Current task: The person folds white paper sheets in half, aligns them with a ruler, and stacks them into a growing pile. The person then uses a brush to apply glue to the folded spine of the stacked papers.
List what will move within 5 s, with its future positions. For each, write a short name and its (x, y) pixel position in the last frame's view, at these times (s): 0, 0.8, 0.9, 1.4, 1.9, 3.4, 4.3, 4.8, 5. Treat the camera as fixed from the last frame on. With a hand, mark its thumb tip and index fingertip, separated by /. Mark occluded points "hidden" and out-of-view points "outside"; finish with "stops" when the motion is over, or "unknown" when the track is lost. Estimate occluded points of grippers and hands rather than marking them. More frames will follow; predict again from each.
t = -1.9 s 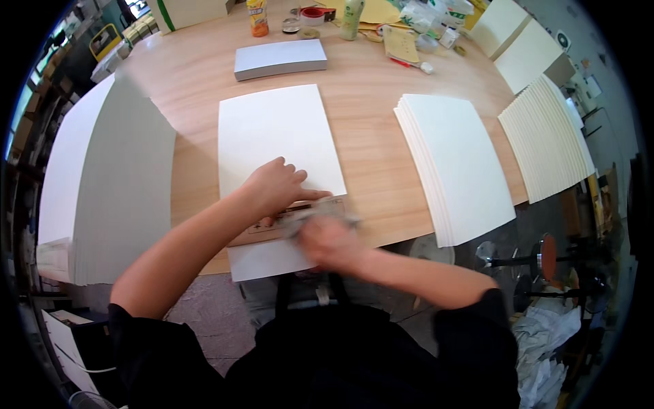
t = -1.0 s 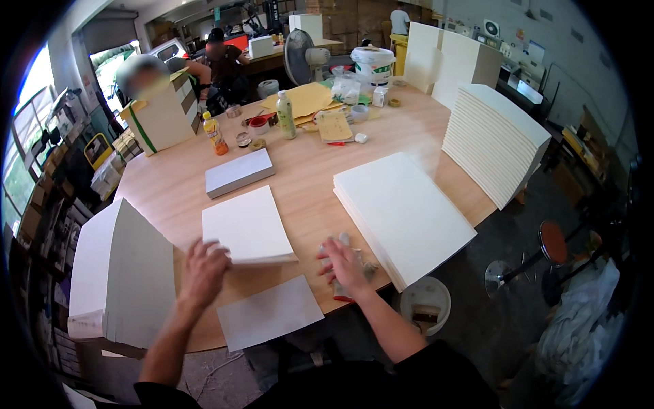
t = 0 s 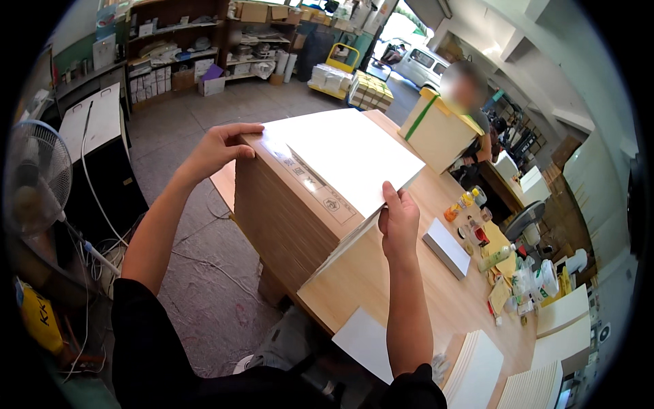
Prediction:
white paper pad with brown header: (339, 166) (374, 171) stops
white paper pad: (478, 373) (478, 373) (478, 373) (478, 373) (470, 388) (415, 308) (400, 306) stops
left hand: (246, 155)/(262, 131) (438, 318)/(458, 285) (458, 321)/(483, 307) (457, 395)/(466, 392) (446, 405)/(456, 401) (399, 283)/(396, 290) (343, 305)/(342, 298) (325, 324)/(338, 309) (332, 321)/(341, 302)
right hand: (388, 183)/(382, 189) (411, 382)/(419, 377) (411, 377)/(418, 370) (396, 403)/(405, 399) outside (433, 359)/(430, 348) (418, 358)/(416, 353) stops

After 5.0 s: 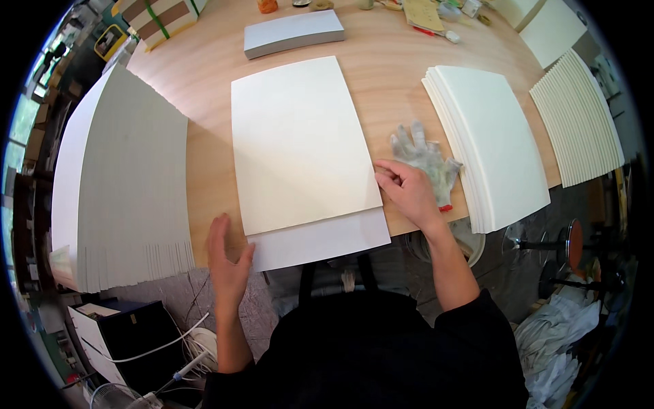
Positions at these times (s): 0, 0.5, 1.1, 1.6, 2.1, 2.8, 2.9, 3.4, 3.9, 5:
grey work glove with red cuff: (426, 164) (426, 164) (426, 164) (426, 164) (425, 160) (421, 177) (396, 179) (248, 207) (447, 170) (443, 171)
white paper pad: (302, 145) (300, 133) (300, 133) (300, 133) (300, 133) (300, 133) (300, 133) (300, 133) (300, 133) (94, 132)
brown printed header strip with white back: (319, 239) (319, 239) (322, 205) (323, 201) (329, 197) (334, 200) (334, 200) (334, 200) (334, 200) (95, 214)
left hand: (251, 246)/(233, 223) (314, 254)/(319, 199) (283, 217)/(268, 206) (289, 210)/(272, 204) (325, 180)/(364, 177) (299, 200)/(369, 180) (309, 190)/(360, 177) (328, 180)/(369, 180) (317, 193)/(348, 178) (60, 265)/(47, 252)
right hand: (380, 174)/(378, 164) (400, 224)/(406, 178) (362, 193)/(374, 188) (359, 185)/(375, 185) (415, 177)/(416, 167) (426, 176)/(424, 168) (414, 176)/(408, 167) (253, 252)/(240, 239) (438, 191)/(434, 183) (90, 115)/(93, 113)

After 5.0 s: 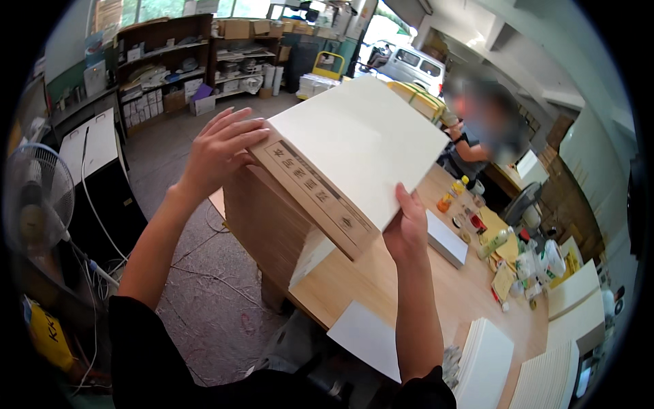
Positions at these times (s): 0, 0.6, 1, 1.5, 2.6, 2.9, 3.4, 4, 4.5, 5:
white paper pad: (353, 158) (322, 162) (336, 153) stops
white paper pad: (485, 366) (485, 366) (485, 366) (485, 366) (473, 364) (438, 313) (401, 302) (399, 298) (402, 302) (405, 302)
brown printed header strip with white back: (312, 192) (288, 177) stops
left hand: (248, 150)/(267, 135) (233, 152)/(241, 133) (433, 318)/(451, 305) (450, 404)/(470, 404) (476, 340)/(480, 337) (423, 281)/(427, 277) (362, 291)/(357, 288) (331, 318)/(340, 305) (324, 323)/(338, 305) (323, 323)/(337, 306)
right hand: (403, 184)/(392, 175) (385, 198)/(382, 194) (341, 369)/(335, 362) (404, 406)/(405, 403) outside/(447, 406) (448, 369)/(446, 354) (425, 348)/(421, 344) (424, 349)/(418, 348) (417, 351)/(418, 349) (416, 350)/(418, 347)

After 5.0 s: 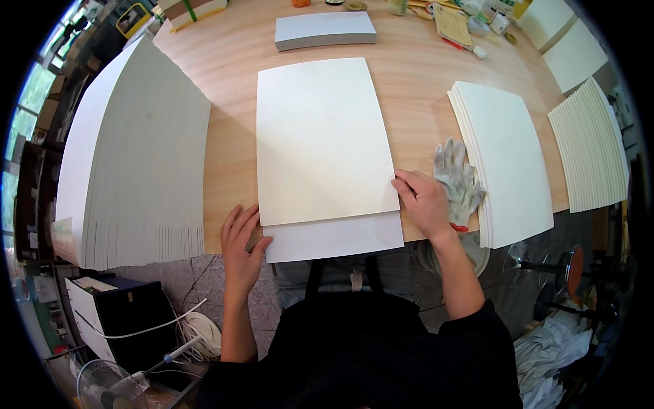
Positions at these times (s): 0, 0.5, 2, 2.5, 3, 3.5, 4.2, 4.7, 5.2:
grey work glove with red cuff: (458, 184) (458, 184) (458, 184) (442, 183) (324, 215) (385, 198) (444, 168) stops
white paper pad: (323, 141) (320, 134) (320, 134) (320, 134) (320, 134) (320, 134) (312, 101) (83, 126) (84, 158)
brown printed header strip with white back: (333, 236) (333, 236) (328, 206) (333, 210) (333, 210) (333, 210) (166, 225) (69, 232) (75, 222)
left hand: (268, 241)/(260, 214) (272, 238)/(257, 208) (306, 199)/(304, 183) (317, 193)/(381, 182) (342, 187)/(385, 186) (318, 178)/(382, 178) (301, 143)/(304, 135) (57, 227)/(40, 214) (74, 236)/(65, 217)
right hand: (396, 181)/(398, 174) (403, 181)/(402, 171) (381, 188)/(393, 186) (444, 181)/(443, 174) (292, 243)/(284, 231) (372, 222)/(370, 217) (408, 137)/(399, 139) (132, 65)/(131, 60) (98, 119)/(117, 112)

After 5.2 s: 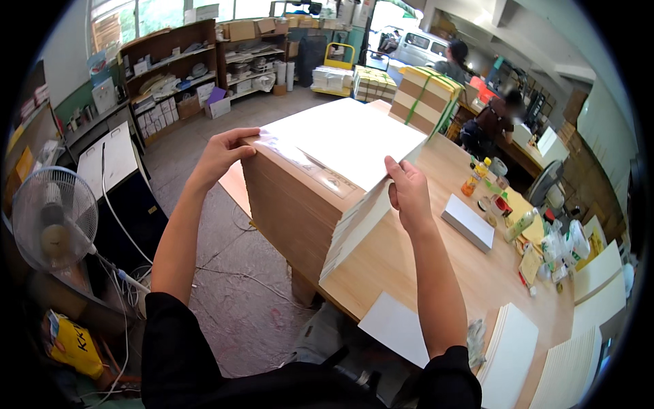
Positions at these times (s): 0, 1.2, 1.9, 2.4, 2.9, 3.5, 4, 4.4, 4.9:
white paper pad: (337, 146) (367, 147) stops
white paper pad: (511, 358) (516, 367) (510, 347) (432, 291) (427, 285) (427, 289) (427, 290) (429, 290) (430, 283)
left hand: (250, 152)/(259, 133) (484, 383)/(490, 380) (505, 326)/(511, 321) (400, 263)/(401, 269) (393, 272)/(388, 275) (357, 313)/(366, 295) (355, 312)/(365, 294) (352, 310)/(365, 292) (384, 351)/(420, 325)
right hand: (392, 161)/(387, 166) (459, 398)/(477, 395) (486, 408)/(477, 393) (464, 332)/(461, 321) (452, 331)/(449, 326) (446, 336)/(447, 333) (443, 337)/(445, 335) (440, 337)/(443, 335) (453, 353)/(455, 349)

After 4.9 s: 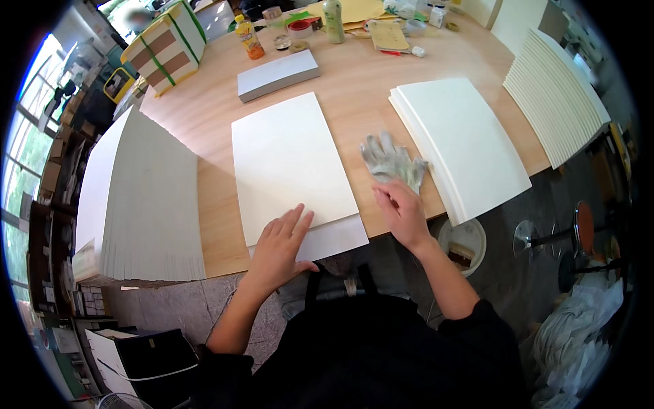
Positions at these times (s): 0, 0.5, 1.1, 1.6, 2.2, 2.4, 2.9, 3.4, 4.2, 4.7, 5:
grey work glove with red cuff: (394, 166) (394, 166) (394, 166) (388, 167) (325, 206) (263, 232) (313, 215) (398, 179) (405, 177) stops
white paper pad: (290, 166) (290, 166) (290, 166) (290, 166) (290, 166) (290, 166) (290, 166) (281, 164) (100, 181) (100, 192) (100, 192)
brown printed header strip with white back: (322, 240) (315, 236) (302, 220) (296, 223) (296, 223) (296, 223) (296, 223) (303, 219) (103, 244) (87, 260) (87, 260)
left hand: (312, 263)/(307, 213) (285, 254)/(281, 222) (279, 224)/(266, 221) (321, 195)/(351, 195) (323, 197)/(344, 198) (325, 199)/(357, 200) (291, 209)/(345, 196) (302, 225)/(304, 208) (93, 265)/(77, 250) (73, 278)/(68, 265) (311, 187)/(318, 159)
right hand: (377, 198)/(377, 191) (350, 238)/(339, 209) (341, 201)/(353, 197) (397, 170)/(396, 161) (350, 242)/(333, 224) (285, 260)/(273, 248) (322, 238)/(321, 234) (408, 165)/(408, 162) (113, 148)/(120, 152) (155, 170)/(164, 167) (309, 254)/(306, 251)

